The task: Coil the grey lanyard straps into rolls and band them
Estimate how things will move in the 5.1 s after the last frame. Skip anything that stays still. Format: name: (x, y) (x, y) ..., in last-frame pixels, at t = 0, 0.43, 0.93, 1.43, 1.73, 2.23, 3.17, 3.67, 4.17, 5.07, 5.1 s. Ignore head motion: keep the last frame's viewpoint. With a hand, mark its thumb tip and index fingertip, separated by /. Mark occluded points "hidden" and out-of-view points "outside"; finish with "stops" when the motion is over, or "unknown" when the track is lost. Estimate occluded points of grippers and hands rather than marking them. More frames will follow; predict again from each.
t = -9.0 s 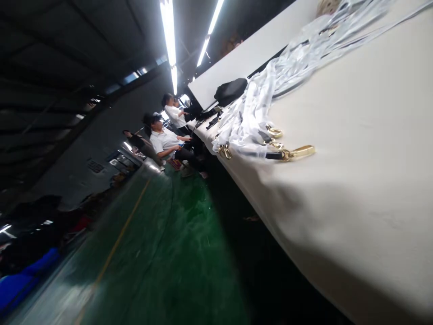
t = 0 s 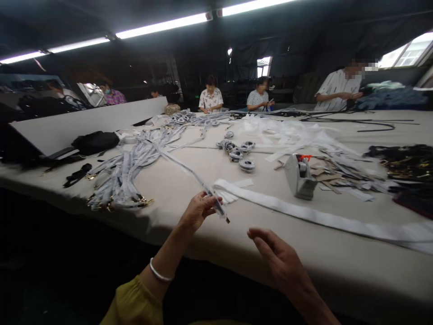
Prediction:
grey lanyard strap with gold clasps: (184, 168) (203, 192) (213, 224) (227, 267) (220, 263) (331, 306) hidden outside outside outside outside
left hand: (218, 196)/(214, 195) (239, 230)/(233, 236) unknown
right hand: (254, 242)/(248, 236) (245, 245)/(246, 258) unknown

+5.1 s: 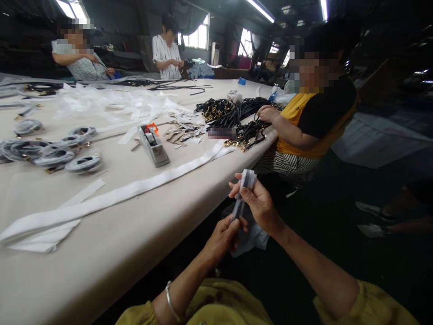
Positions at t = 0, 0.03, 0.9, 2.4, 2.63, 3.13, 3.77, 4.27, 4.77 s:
grey lanyard strap with gold clasps: (244, 190) (243, 191) (227, 226) (242, 214) (244, 192) (257, 199) (259, 204) (274, 202) (285, 176)
left hand: (241, 218)/(245, 225) (240, 219)/(247, 228) (216, 225)/(216, 206) (232, 232)/(237, 219) (241, 221)/(238, 192) (251, 206)/(250, 215) (244, 202)/(249, 206) (252, 217)/(252, 221) (232, 237)/(232, 211)
right hand: (242, 189)/(236, 180) (239, 192)/(233, 183) (236, 235)/(238, 234) (253, 194)/(249, 194) (259, 196)/(254, 203) (288, 190)/(274, 209) (300, 204)/(273, 219) (309, 196)/(300, 217) (421, 163)/(400, 190)

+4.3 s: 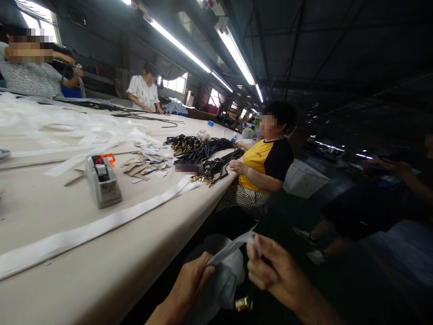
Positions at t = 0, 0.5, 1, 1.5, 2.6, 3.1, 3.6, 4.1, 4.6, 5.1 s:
grey lanyard strap with gold clasps: (233, 245) (243, 214) (215, 259) (228, 262) (227, 251) (220, 272) (222, 282) (224, 250) (222, 258) (224, 279)
left hand: (214, 267)/(215, 273) (193, 303)/(195, 261) (203, 256)/(203, 267) (227, 278)/(229, 293) (217, 268)/(225, 274) (214, 292)/(206, 287) (212, 267)/(210, 291) (222, 268)/(228, 269) (217, 289)/(213, 282) (213, 263)/(211, 296)
right hand: (257, 236)/(253, 260) (308, 208)/(303, 227) (236, 266)/(235, 291) (234, 246)/(228, 241) (238, 252)/(223, 256) (223, 284)/(222, 279) (227, 268)/(221, 306) (230, 243)/(216, 242) (219, 275)/(221, 270) (233, 256)/(223, 285)

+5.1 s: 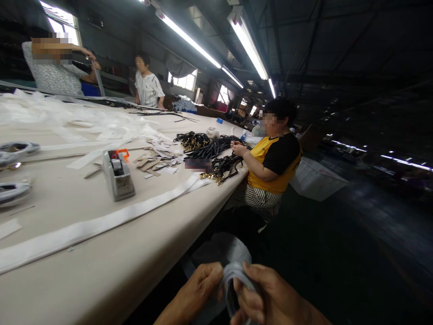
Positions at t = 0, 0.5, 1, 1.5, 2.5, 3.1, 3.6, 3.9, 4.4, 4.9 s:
grey lanyard strap with gold clasps: (235, 282) (236, 245) (215, 243) (212, 252) (217, 295) (217, 306) (204, 317) (139, 258) (100, 251) (93, 248)
left hand: (224, 264)/(221, 297) (223, 258)/(229, 255) (218, 264)/(221, 281) (205, 277)/(197, 286) (200, 288)/(197, 289) outside/(227, 315) outside (120, 288)/(128, 289) (106, 267)/(113, 258) (104, 265)/(106, 270)
right hand: (245, 259)/(235, 288) (251, 236)/(233, 230) (209, 266)/(199, 261) (205, 269)/(209, 272) (220, 248)/(216, 287) (223, 264)/(221, 309) unknown

